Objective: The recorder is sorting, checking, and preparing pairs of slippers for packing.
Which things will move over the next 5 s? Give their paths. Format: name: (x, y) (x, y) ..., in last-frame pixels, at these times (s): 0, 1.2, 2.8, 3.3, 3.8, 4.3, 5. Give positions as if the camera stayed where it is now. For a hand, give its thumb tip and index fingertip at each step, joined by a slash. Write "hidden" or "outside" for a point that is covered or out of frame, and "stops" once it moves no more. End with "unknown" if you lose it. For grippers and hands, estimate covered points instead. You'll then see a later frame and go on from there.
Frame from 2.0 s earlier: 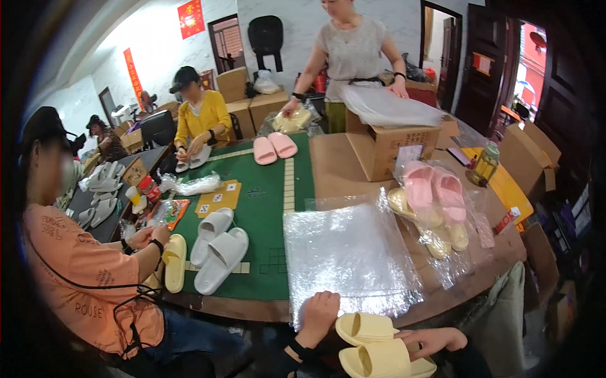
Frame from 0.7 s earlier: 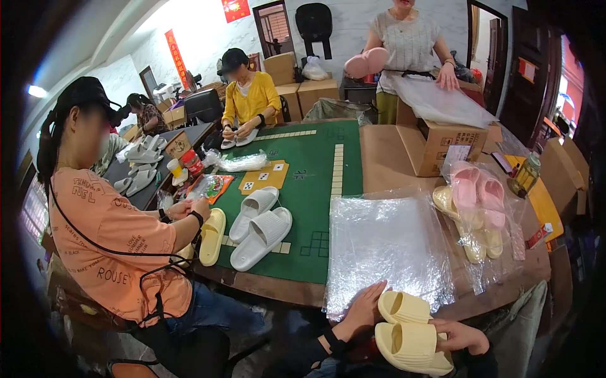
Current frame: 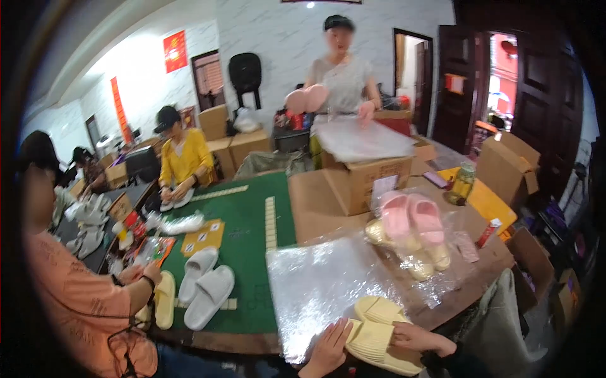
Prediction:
pair of yellow slippers: (383, 335) (366, 308) (337, 297) (335, 281) (335, 281) (335, 287) (347, 288)
clear plastic bag: (331, 288) (333, 286) (331, 296) (327, 294) (334, 290) (337, 293) (355, 291)
left hand: (338, 341)/(349, 321) (325, 337)/(300, 323) (344, 345)/(340, 333) (335, 336)/(337, 338) (339, 340)/(343, 344) (344, 344)/(350, 344) (352, 350)/(347, 336)
right hand: (392, 343)/(385, 334) (355, 319)/(360, 313) (369, 328)/(368, 308) (363, 326)/(363, 319) (339, 333)/(335, 328) (363, 343)/(356, 307) (394, 265)/(392, 261)

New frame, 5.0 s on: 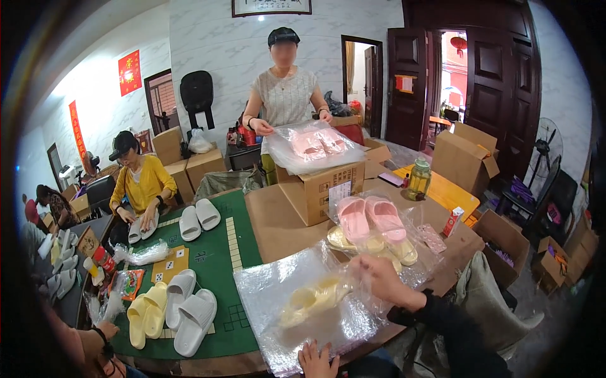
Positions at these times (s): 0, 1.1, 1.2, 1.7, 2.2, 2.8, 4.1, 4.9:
pair of yellow slippers: (314, 299) (368, 200) stops
clear plastic bag: (322, 301) (372, 219) (367, 218) stops
pair of light grey slippers: (189, 311) (189, 311) (189, 311) (189, 311) (189, 311) (189, 311) (216, 304) (220, 328)
left hand: (338, 357)/(328, 344) (339, 361)/(328, 345) (339, 361)/(328, 345) (342, 360)/(331, 344) (343, 360)/(333, 344) (330, 356)/(322, 341) (223, 307)/(208, 300) (218, 321)/(213, 321)
right hand: (356, 270)/(354, 266) (380, 236)/(378, 225) (375, 239)/(373, 226) (363, 261)/(359, 245) (349, 341)/(342, 327) (339, 354)/(332, 339) (339, 364)/(331, 346) (339, 363)/(331, 345)

